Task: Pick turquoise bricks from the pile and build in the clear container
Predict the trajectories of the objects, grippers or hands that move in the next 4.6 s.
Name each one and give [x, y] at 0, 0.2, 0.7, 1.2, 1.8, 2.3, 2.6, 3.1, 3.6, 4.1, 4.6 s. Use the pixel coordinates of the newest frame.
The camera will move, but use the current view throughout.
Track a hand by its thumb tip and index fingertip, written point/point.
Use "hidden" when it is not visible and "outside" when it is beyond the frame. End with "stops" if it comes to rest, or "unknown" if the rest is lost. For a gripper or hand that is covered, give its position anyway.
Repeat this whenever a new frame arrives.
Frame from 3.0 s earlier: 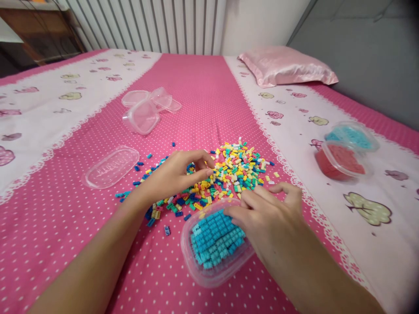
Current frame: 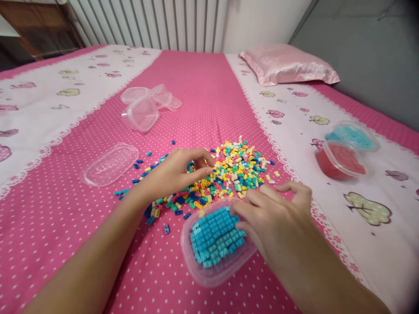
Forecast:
turquoise brick: hidden hidden hidden hidden hidden [241, 182] [235, 183] [185, 248] hidden hidden hidden
left hand: [215, 171]/[213, 170] [214, 170]/[213, 170] [209, 165]/[211, 166] [206, 167]/[209, 168] [206, 167]/[208, 171] [206, 168]/[208, 172] [206, 169]/[209, 172] [205, 168]/[209, 171] [204, 167]/[210, 171] [204, 167]/[208, 170] [201, 165]/[205, 166]
right hand: [249, 202]/[241, 216] [236, 209]/[236, 212] [246, 161]/[243, 155] [250, 162]/[237, 160] [244, 180]/[239, 179] [245, 179]/[242, 181] [240, 182]/[240, 180] [196, 243]/[196, 258] [199, 243]/[194, 259] [215, 242]/[200, 260] [221, 242]/[200, 260]

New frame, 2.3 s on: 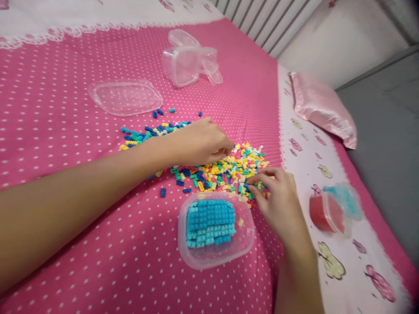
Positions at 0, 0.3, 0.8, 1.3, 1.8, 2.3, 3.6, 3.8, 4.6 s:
turquoise brick: [247, 185] [248, 182] [184, 217] hidden hidden hidden hidden hidden hidden
turquoise brick: hidden hidden hidden hidden hidden hidden [198, 205] [215, 212] [189, 234]
left hand: [224, 154]/[222, 159] [223, 155]/[222, 160] [224, 153]/[223, 158] [223, 152]/[224, 159] [224, 152]/[223, 157] [223, 148]/[224, 152] [195, 208]/[209, 191] [213, 222]/[227, 189] [206, 199]/[209, 166]
right hand: [253, 184]/[248, 184] [254, 183]/[255, 182] [201, 217]/[190, 232] [200, 219]/[189, 232] [211, 226]/[189, 235] [217, 229]/[190, 235] [223, 210]/[217, 204] [217, 212]/[211, 214] [200, 233]/[189, 225]

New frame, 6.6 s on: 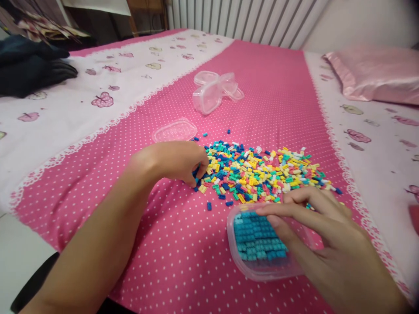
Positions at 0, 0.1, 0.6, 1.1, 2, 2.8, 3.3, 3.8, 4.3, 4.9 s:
turquoise brick: hidden hidden [242, 214] [252, 216] [236, 225] hidden hidden hidden hidden hidden
left hand: [189, 182]/[193, 182] [191, 178]/[193, 181] [240, 220]/[238, 218] [253, 217]/[248, 204] [237, 180]/[237, 173] [174, 176]/[176, 166] [186, 185]/[187, 175] [189, 173]/[188, 175] [208, 174]/[210, 180] [258, 222]/[255, 228]
right hand: [270, 215]/[259, 211] [273, 214]/[260, 210] [259, 219]/[256, 212] [261, 221]/[254, 213] [234, 222]/[236, 220] [248, 231]/[246, 223] [252, 224]/[252, 212] [254, 220]/[250, 212] [272, 208]/[266, 203] [275, 231]/[268, 231]

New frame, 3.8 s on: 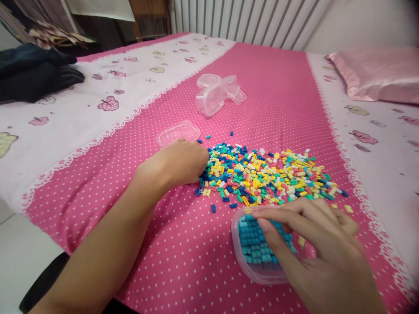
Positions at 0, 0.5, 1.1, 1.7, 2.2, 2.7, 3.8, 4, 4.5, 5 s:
turquoise brick: hidden hidden [272, 228] [255, 251] [252, 250] [250, 248] hidden hidden hidden hidden
turquoise brick: hidden hidden hidden hidden hidden hidden hidden hidden [266, 230] [269, 241]
left hand: [193, 175]/[193, 177] [213, 176]/[215, 182] [264, 224]/[261, 231] [250, 230]/[248, 237] [251, 233]/[250, 238] [250, 233]/[252, 240] [196, 180]/[203, 185] [199, 177]/[199, 183] [265, 229]/[258, 234] [263, 226]/[261, 233]
right hand: [259, 223]/[256, 215] [279, 210]/[272, 206] [282, 234]/[275, 234] [259, 232]/[259, 253] [254, 230]/[255, 251] [253, 235]/[252, 246] [272, 217]/[272, 215] [278, 212]/[278, 218] [279, 230]/[271, 230] [280, 241]/[277, 249]

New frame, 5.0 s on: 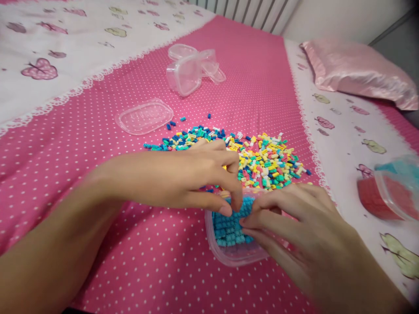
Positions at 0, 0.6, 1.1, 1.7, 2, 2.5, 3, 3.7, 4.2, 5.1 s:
turquoise brick: [241, 227] [231, 233] [232, 235] [232, 234] hidden hidden hidden hidden hidden hidden
turquoise brick: hidden hidden hidden hidden hidden hidden hidden hidden [220, 175] [249, 212]
left hand: [234, 213]/[233, 219] [217, 254]/[218, 247] [225, 239]/[218, 227] [226, 247]/[226, 250] [197, 172]/[199, 170] [173, 146]/[178, 146] [192, 168]/[196, 172] [190, 162]/[188, 166] [215, 172]/[217, 174] [250, 209]/[238, 214]
right hand: [251, 225]/[248, 234] [236, 223]/[236, 233] [239, 210]/[239, 232] [238, 217]/[242, 234] [245, 210]/[245, 218] [265, 182]/[261, 182] [262, 174]/[258, 174] [266, 171]/[258, 173] [271, 176]/[264, 177] [260, 213]/[256, 225]

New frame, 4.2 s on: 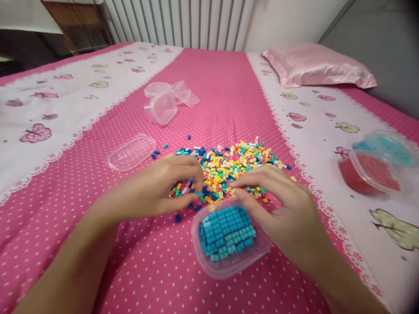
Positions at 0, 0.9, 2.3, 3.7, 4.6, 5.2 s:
turquoise brick: [200, 195] [228, 225] [227, 232] hidden hidden hidden
left hand: [195, 194]/[198, 195] [230, 222]/[219, 229] [225, 267]/[219, 257] [174, 195]/[180, 194] [185, 180]/[186, 183] [186, 174]/[185, 181]
right hand: [239, 189]/[234, 190] [237, 224]/[236, 236] [229, 229]/[235, 244] [244, 186]/[240, 186] [242, 190]/[234, 190] [249, 182]/[242, 184]

